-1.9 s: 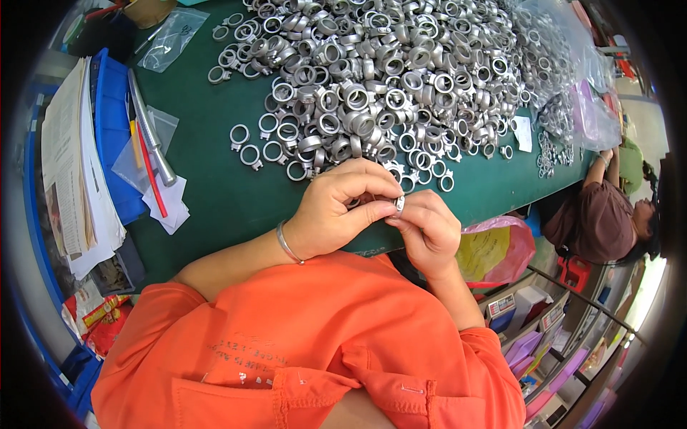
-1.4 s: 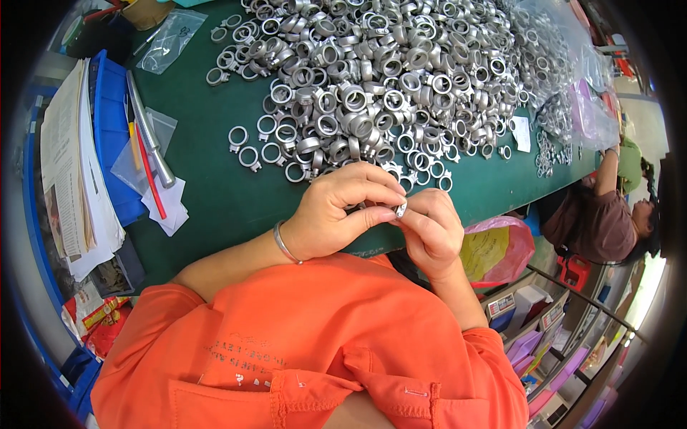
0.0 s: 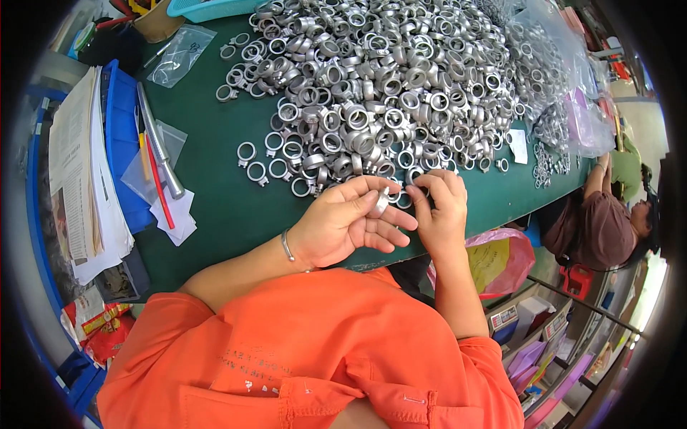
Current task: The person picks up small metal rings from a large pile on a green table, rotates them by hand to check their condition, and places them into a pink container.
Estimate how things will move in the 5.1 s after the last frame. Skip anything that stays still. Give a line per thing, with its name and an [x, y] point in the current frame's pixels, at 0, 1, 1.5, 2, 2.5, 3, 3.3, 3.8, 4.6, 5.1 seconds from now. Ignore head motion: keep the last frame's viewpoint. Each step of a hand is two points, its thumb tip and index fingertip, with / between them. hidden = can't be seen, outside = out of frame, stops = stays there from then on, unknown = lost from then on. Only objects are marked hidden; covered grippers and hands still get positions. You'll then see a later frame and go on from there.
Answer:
silver metal ring: [382, 202] [357, 204] [356, 207] [356, 208] hidden hidden hidden hidden hidden hidden
silver metal ring: hidden [410, 174] [396, 203] [404, 206] [366, 218] hidden hidden hidden hidden hidden
silver metal ring: hidden hidden hidden hidden hidden [420, 156] [404, 195] [397, 203] [397, 212] [403, 210]
left hand: [370, 186]/[394, 188] [383, 208]/[380, 210] [382, 214]/[384, 212] [383, 214]/[381, 207] [370, 187]/[387, 195] [381, 204]/[387, 205] [382, 205]/[389, 202] [384, 217]/[389, 214] [390, 211]/[395, 217] [387, 218]/[388, 209]
right hand: [415, 187]/[421, 183] [412, 183]/[418, 178] [391, 214]/[399, 208] [414, 220]/[419, 192] [401, 221]/[394, 217] [421, 165]/[430, 154] [398, 208]/[405, 199] [393, 215]/[402, 208] [399, 211]/[393, 199] [413, 212]/[410, 191]

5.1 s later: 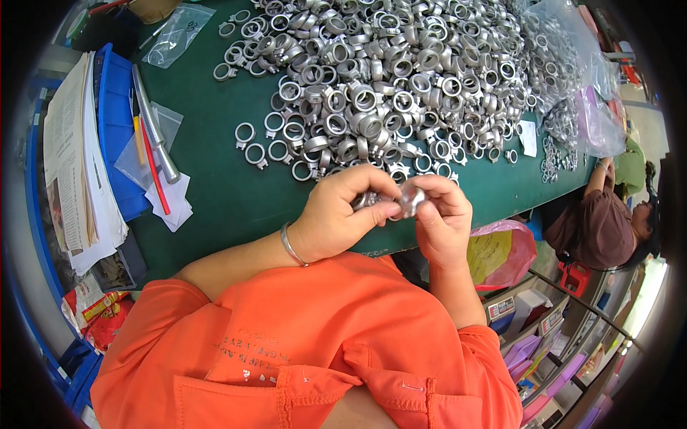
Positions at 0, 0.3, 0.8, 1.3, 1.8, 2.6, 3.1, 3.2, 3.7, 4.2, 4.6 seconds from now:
silver metal ring: [411, 198] [415, 198] [364, 191] hidden hidden hidden hidden hidden hidden hidden hidden
silver metal ring: hidden hidden [414, 155] [406, 199] [403, 193] [382, 207] hidden hidden hidden hidden hidden
silver metal ring: hidden hidden hidden hidden hidden hidden [428, 158] [417, 180] [407, 193] [421, 195] [381, 209]
left hand: [393, 206]/[395, 197] [388, 185]/[398, 200] [393, 195]/[394, 198] [394, 204]/[394, 203] [393, 208]/[396, 202] [379, 182]/[400, 181] [391, 196]/[394, 194] [393, 197]/[397, 195] [393, 208]/[394, 203] [390, 206]/[391, 199] [379, 180]/[397, 199]
right hand: [422, 201]/[419, 179] [407, 216]/[429, 198] [416, 167]/[421, 153] [402, 198]/[421, 191] [421, 189]/[406, 175] [403, 217]/[415, 216] [425, 168]/[433, 162] [413, 188]/[422, 181] [404, 203]/[415, 184] [424, 211]/[441, 187] [444, 175]/[449, 173]

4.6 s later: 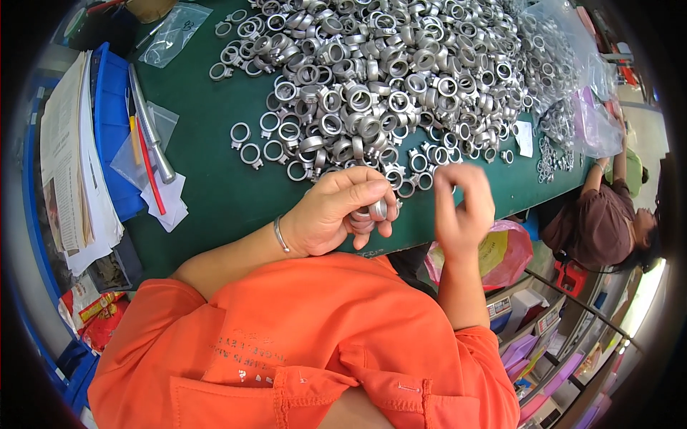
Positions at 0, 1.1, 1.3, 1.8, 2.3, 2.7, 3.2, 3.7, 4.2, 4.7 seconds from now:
silver metal ring: hidden hidden hidden hidden hidden hidden hidden hidden [459, 126] [400, 197]
left hand: [374, 181]/[393, 199] [323, 139]/[392, 162] [355, 173]/[415, 194] [364, 186]/[400, 177] [355, 186]/[391, 177] [347, 176]/[388, 166] [357, 188]/[392, 181] [361, 185]/[394, 177] [372, 187]/[389, 172] [392, 208]/[391, 203]
right hand: [440, 175]/[445, 174] [341, 205]/[352, 174] [387, 185]/[396, 178] [499, 244]/[490, 248] [429, 201]/[420, 203] [425, 217]/[419, 216] [440, 219]/[434, 213] [522, 173]/[527, 169] [450, 139]/[453, 136] [389, 214]/[403, 206]

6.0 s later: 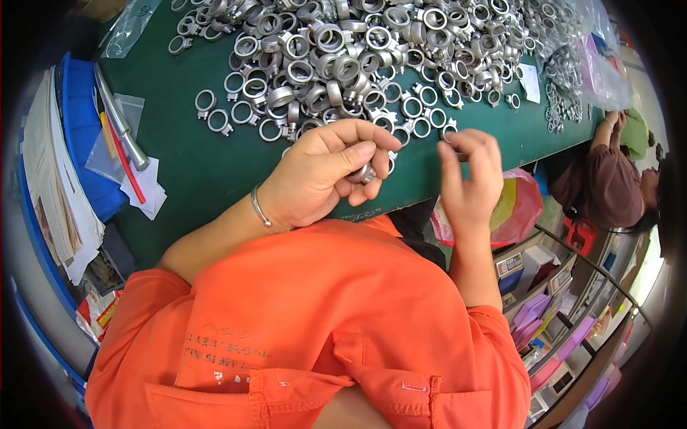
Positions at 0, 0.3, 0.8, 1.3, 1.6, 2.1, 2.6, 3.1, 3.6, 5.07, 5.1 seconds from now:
silver metal ring: [450, 132] [435, 142] [405, 171] [419, 170] [408, 179] [412, 173] [394, 173] hidden hidden hidden hidden
silver metal ring: [437, 118] [437, 118] [437, 118] [437, 118] [437, 118] [437, 118] [437, 116] [425, 148] [400, 165] hidden hidden
silver metal ring: [421, 128] [421, 128] [421, 128] [421, 128] [421, 128] [421, 128] [421, 128] [421, 128] [421, 128] [403, 167] [402, 168]
left hand: [370, 140]/[394, 148] [383, 166]/[387, 163] [388, 184]/[390, 179] [389, 173]/[391, 173] [384, 165]/[392, 170] [384, 165]/[392, 169] [380, 151]/[394, 171] [379, 160]/[381, 166] [385, 177]/[385, 171] [388, 180]/[389, 174] [389, 181]/[389, 175]
right hand: [446, 145]/[452, 140] [432, 156]/[436, 151] [417, 160]/[415, 150] [423, 189]/[438, 148] [395, 192]/[421, 180] [401, 189]/[430, 168] [446, 130]/[449, 117] [425, 160]/[430, 157] [416, 157]/[406, 137] [401, 174]/[409, 168] [404, 169]/[412, 163]

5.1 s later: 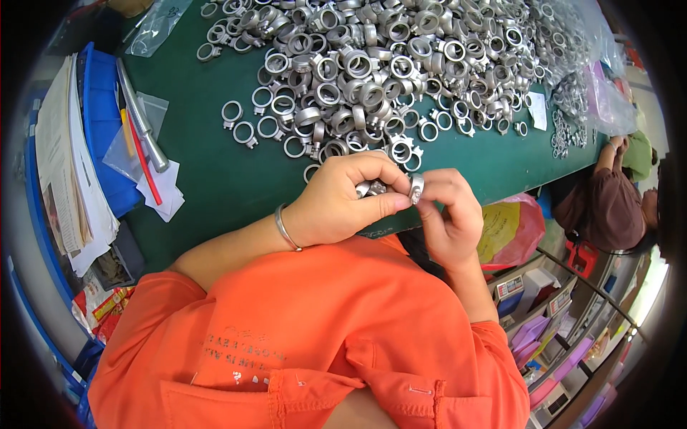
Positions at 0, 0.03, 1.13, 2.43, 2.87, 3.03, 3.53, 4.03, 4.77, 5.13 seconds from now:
silver metal ring: [416, 189] [415, 190] [358, 203] hidden hidden hidden hidden hidden hidden hidden
silver metal ring: [411, 161] [411, 161] [417, 158] [425, 185] [396, 199] [385, 197] hidden hidden hidden hidden
silver metal ring: [428, 131] [428, 131] [428, 131] [428, 131] [428, 131] [430, 134] [414, 178] [416, 177] hidden hidden
silver metal ring: [443, 120] [443, 120] [443, 120] [443, 120] [443, 120] [443, 120] [443, 120] [443, 120] [443, 125] [410, 169]
handful of silver metal rings: [371, 189] [371, 189] [366, 191] [367, 180] [370, 199] [365, 198] [368, 182] [369, 182] [363, 189] [366, 176]
left hand: [403, 201]/[404, 195] [404, 202]/[404, 196] [385, 170]/[386, 172] [397, 191]/[397, 190] [392, 168]/[405, 172] [385, 168]/[387, 175] [401, 180]/[407, 176] [401, 189]/[401, 182] [394, 177]/[394, 183] [398, 184]/[399, 179]
right hand: [414, 195]/[423, 190] [417, 191]/[425, 185] [418, 169]/[420, 162] [415, 198]/[435, 167] [436, 167]/[440, 153] [433, 141]/[435, 134] [409, 192]/[417, 186] [421, 190]/[427, 157] [444, 135]/[449, 132] [410, 187]/[418, 179]

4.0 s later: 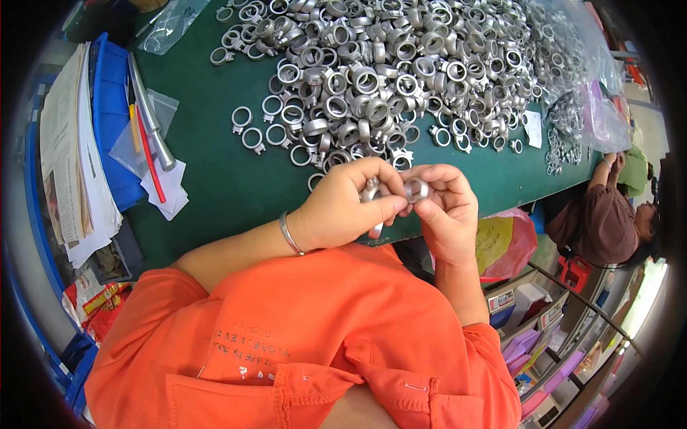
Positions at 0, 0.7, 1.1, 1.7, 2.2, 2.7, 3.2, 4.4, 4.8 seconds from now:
silver metal ring: [442, 137] [443, 142] [410, 182] [418, 195] [409, 199] [374, 187] [368, 187] hidden hidden
silver metal ring: hidden hidden [401, 163] [401, 163] [401, 163] [409, 164] [409, 190] hidden hidden
handful of silver metal rings: [370, 193] [365, 199] [368, 187] [365, 185] [366, 218] [356, 199] [363, 186] [394, 202] [488, 243]
left hand: [401, 201]/[401, 194] [395, 189]/[394, 195] [398, 196]/[399, 191] [395, 195]/[391, 183] [390, 180]/[410, 188] [367, 157]/[379, 162] [393, 200]/[398, 194] [398, 225]/[399, 187] [365, 175]/[368, 172]
right hand: [419, 203]/[427, 172] [443, 151]/[448, 148] [409, 200]/[417, 192] [425, 191]/[437, 180] [426, 195]/[435, 205] [402, 175]/[412, 173] [398, 205]/[413, 192] [410, 155]/[380, 153] [498, 233]/[493, 231]

